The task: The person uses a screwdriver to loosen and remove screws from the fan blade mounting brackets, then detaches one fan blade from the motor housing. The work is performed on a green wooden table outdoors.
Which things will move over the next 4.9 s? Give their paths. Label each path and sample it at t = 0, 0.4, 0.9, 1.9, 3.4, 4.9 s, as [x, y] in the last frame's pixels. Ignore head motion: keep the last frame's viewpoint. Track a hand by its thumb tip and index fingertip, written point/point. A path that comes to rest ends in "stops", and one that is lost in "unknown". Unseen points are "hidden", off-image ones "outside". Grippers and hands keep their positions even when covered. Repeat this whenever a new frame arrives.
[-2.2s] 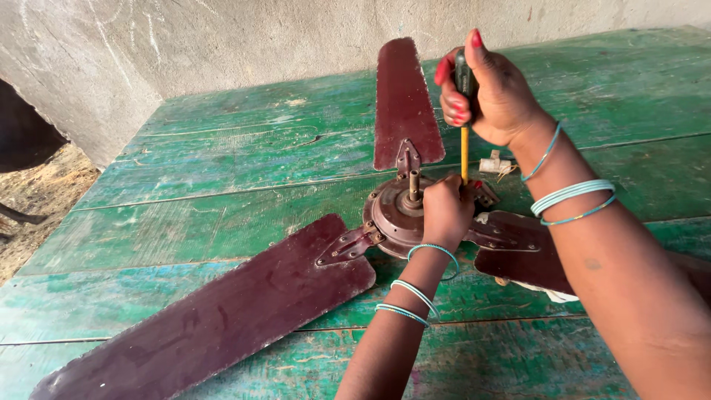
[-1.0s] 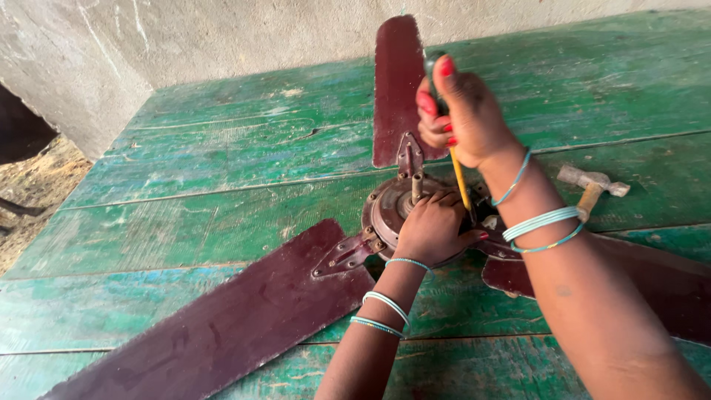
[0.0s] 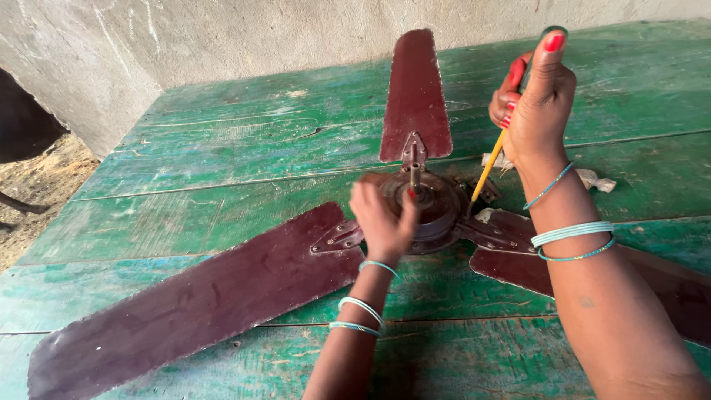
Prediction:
green-handled screwdriver with yellow shaft: [504, 131] [511, 130] [504, 121] [535, 124] [504, 109] [464, 124]
left hand: [406, 198]/[386, 179] [392, 183]/[386, 185] stops
right hand: [560, 43]/[521, 82] [568, 29]/[536, 69] [532, 45]/[518, 74] [604, 25]/[588, 62] [555, 6]/[530, 37] [470, 27]/[455, 67]

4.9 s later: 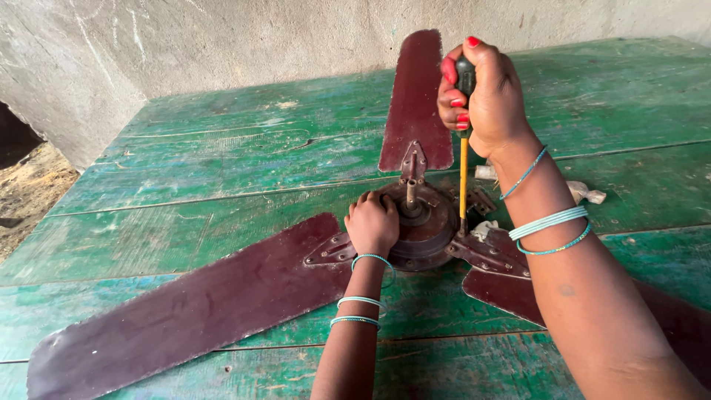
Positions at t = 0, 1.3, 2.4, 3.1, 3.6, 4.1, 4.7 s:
green-handled screwdriver with yellow shaft: [464, 137] [483, 134] [503, 119] [496, 126] [485, 133] [491, 120] [487, 123]
right hand: [471, 42]/[455, 81] [511, 39]/[486, 73] [546, 24]/[525, 45] [522, 42]/[504, 52] [540, 38]/[494, 73] [529, 29]/[506, 44] [515, 23]/[495, 52]

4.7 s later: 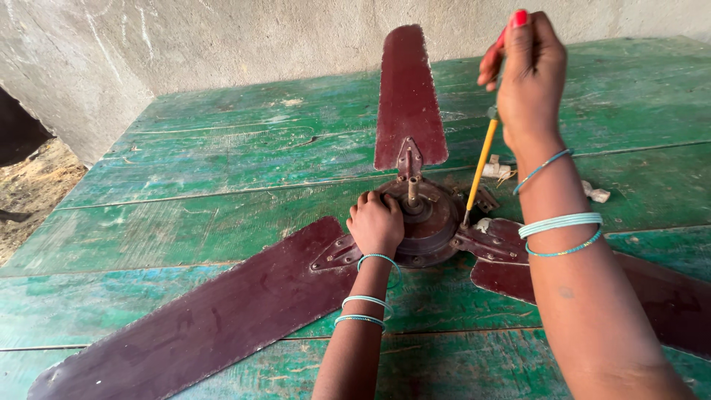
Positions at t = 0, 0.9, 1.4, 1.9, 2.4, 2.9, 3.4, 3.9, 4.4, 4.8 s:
green-handled screwdriver with yellow shaft: [493, 121] [478, 129] [454, 147] [509, 116] [510, 120] [508, 119] [517, 114] [493, 125] [491, 124] [487, 121]
left hand: [387, 195]/[377, 197] [398, 194]/[390, 194] [441, 203]/[396, 183] [432, 202]/[400, 186] stops
right hand: [522, 18]/[502, 49] [476, 45]/[477, 54] [454, 58]/[449, 91] [559, 13]/[528, 29] [551, 17]/[524, 45] [556, 20]/[533, 46] [579, 12]/[554, 28] [516, 18]/[501, 56] [529, 30]/[515, 56] [512, 23]/[489, 55]

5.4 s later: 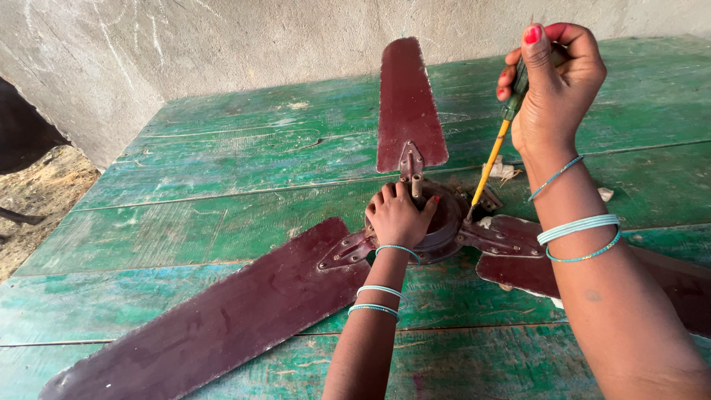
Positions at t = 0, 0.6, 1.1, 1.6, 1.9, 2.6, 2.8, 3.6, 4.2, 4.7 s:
green-handled screwdriver with yellow shaft: [507, 121] [507, 122] [507, 123] [498, 127] [491, 130] [499, 128] [496, 119] [493, 122] stops
left hand: [435, 201]/[402, 186] [434, 201]/[402, 187] [457, 219]/[400, 189] [464, 232]/[398, 192] stops
right hand: [533, 29]/[535, 42] [549, 31]/[531, 41] [556, 27]/[533, 47] [545, 45]/[503, 75] [520, 59]/[511, 68] [510, 65]/[502, 60] [501, 66]/[493, 58] [519, 67]/[497, 73] [513, 67]/[499, 74] [508, 73]/[488, 77]

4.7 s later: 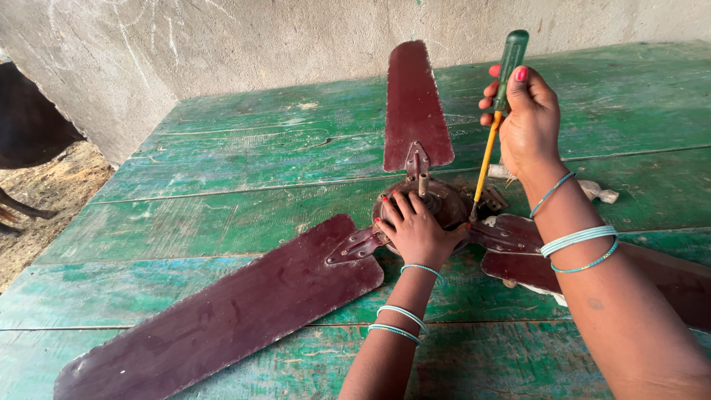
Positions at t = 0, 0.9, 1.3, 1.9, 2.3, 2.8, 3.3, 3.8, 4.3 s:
green-handled screwdriver with yellow shaft: [497, 118] [500, 118] [502, 121] [490, 137] [514, 136] [531, 135] [501, 200] [497, 206] [509, 195]
small metal screw: [472, 219] [472, 219] [472, 219] [472, 219] [472, 219] [472, 219] [471, 222] [467, 222] [479, 206]
left hand: [469, 231]/[407, 191] [469, 232]/[407, 191] [468, 232]/[407, 191] [470, 232]/[406, 192] [467, 232]/[405, 192] [466, 231]/[405, 192] [458, 233]/[404, 191] [458, 234]/[405, 192] [452, 235]/[406, 197]
right hand: [516, 72]/[497, 76] [521, 77]/[514, 82] [515, 82]/[505, 91] [518, 84]/[485, 96] [546, 76]/[521, 89] [544, 80]/[511, 104] [471, 223]/[474, 210] [467, 220]/[481, 212] [478, 205]/[480, 202]

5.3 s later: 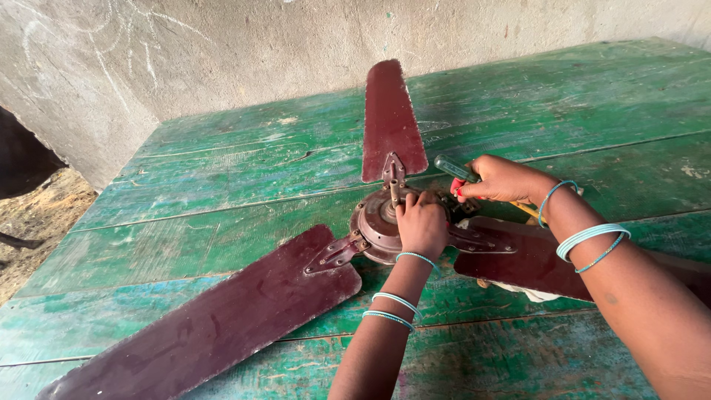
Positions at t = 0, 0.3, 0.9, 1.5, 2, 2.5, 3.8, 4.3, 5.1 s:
green-handled screwdriver with yellow shaft: [489, 187] [491, 184] [497, 176] [486, 183] [489, 183] [485, 181] [489, 184] [492, 181] [530, 178]
small metal screw: [457, 198] [456, 193] [461, 180] [443, 195] [446, 198] [444, 196] [447, 198] [446, 188] hidden
left hand: [437, 219]/[440, 217] [441, 225]/[441, 223] [442, 215]/[438, 214] [434, 190]/[441, 193] [437, 196]/[443, 193] [447, 199]/[448, 189] [446, 198]/[449, 194] [445, 191]/[447, 186] [456, 229]/[463, 218]
right hand: [461, 195]/[457, 196] [463, 188]/[456, 189] [470, 180]/[463, 179] [452, 196]/[450, 192] [455, 200]/[454, 193] [450, 198]/[443, 184] [457, 201]/[457, 194] [457, 193]/[451, 180] [490, 191]/[491, 183]

